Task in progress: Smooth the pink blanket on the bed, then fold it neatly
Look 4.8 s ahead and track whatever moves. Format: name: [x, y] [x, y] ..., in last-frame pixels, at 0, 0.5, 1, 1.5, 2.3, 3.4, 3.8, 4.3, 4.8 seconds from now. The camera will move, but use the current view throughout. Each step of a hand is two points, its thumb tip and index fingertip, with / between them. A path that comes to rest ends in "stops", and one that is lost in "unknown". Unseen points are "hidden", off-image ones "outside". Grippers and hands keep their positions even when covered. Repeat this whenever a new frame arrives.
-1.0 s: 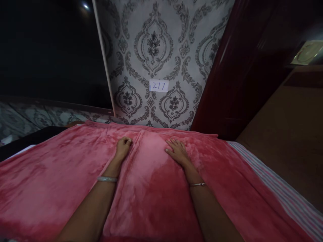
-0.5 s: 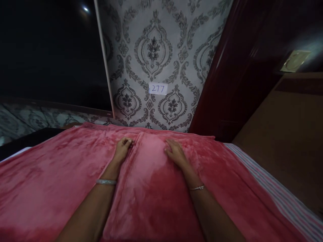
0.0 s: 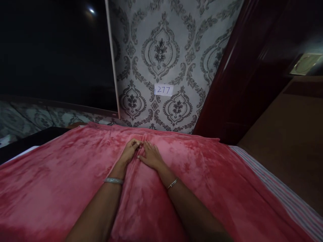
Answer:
right hand: [137, 157]/[141, 143] [137, 156]/[142, 146] [137, 157]/[142, 146] [137, 156]/[142, 144] [137, 157]/[141, 146] [144, 150]/[145, 141] [175, 154]/[177, 145] [181, 159]/[181, 151] [191, 167]/[190, 157]

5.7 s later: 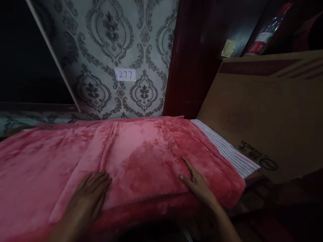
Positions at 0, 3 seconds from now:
folded pink plush blanket: [135, 155] [140, 168]
left hand: [102, 193]/[115, 177] [119, 145]/[113, 138]
right hand: [181, 174]/[183, 157] [181, 153]/[177, 154]

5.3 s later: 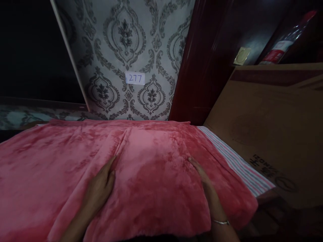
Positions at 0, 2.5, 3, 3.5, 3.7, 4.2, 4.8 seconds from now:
folded pink plush blanket: [146, 173] [147, 178] [147, 176] [145, 155] [142, 156] stops
left hand: [113, 171]/[113, 158] [98, 188]/[109, 179] unknown
right hand: [190, 160]/[184, 156] [200, 175]/[191, 168] [179, 146]/[178, 146] [176, 126]/[178, 118] [154, 138]/[155, 128] [159, 143]/[160, 136] [176, 143]/[174, 137]

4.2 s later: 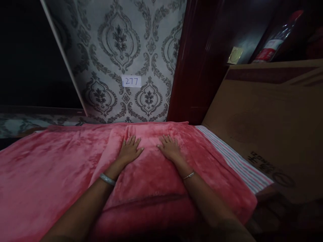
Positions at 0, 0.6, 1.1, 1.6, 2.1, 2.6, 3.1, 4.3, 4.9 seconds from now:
left hand: [143, 147]/[139, 138] [165, 158]/[162, 148] [142, 169]/[137, 155] [140, 165]/[137, 153] [146, 140]/[141, 134] [132, 136]/[127, 131] [130, 134]/[127, 135] [129, 146]/[126, 147] [120, 182]/[114, 165]
right hand: [158, 145]/[159, 137] [175, 144]/[173, 138] [165, 150]/[164, 143] [148, 144]/[148, 137] [148, 147]/[147, 141] unknown

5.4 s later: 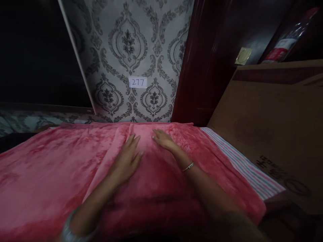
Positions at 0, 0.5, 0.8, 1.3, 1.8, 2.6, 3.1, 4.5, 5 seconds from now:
left hand: [140, 149]/[139, 135] [152, 138]/[150, 131] [144, 134]/[140, 128] [146, 141]/[142, 138] [141, 157]/[139, 146] [146, 186]/[146, 169] [130, 190]/[129, 170] [144, 149]/[141, 141] [127, 152]/[132, 148]
right hand: [152, 136]/[152, 129] [161, 136]/[163, 130] [162, 136]/[163, 130] [160, 138]/[160, 133] [156, 151]/[156, 142] [148, 172]/[147, 158] [148, 172]/[146, 157] [172, 150]/[168, 144] [172, 150]/[169, 145]

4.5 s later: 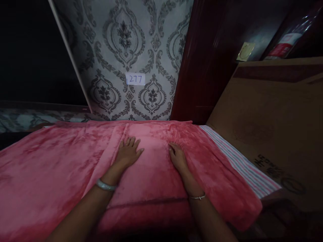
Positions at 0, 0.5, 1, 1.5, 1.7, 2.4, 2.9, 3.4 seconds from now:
left hand: [143, 149]/[139, 140] [125, 152]/[130, 148] [132, 160]/[132, 159] [92, 156]/[88, 162] [104, 142]/[102, 138] [145, 135]/[142, 129] [130, 143]/[128, 137] [151, 189]/[151, 167]
right hand: [171, 149]/[166, 144] [171, 149]/[168, 144] [171, 150]/[167, 145] [170, 149]/[166, 144] [171, 137]/[168, 130] [162, 137]/[162, 131] [163, 137]/[162, 132] [158, 141]/[158, 136]

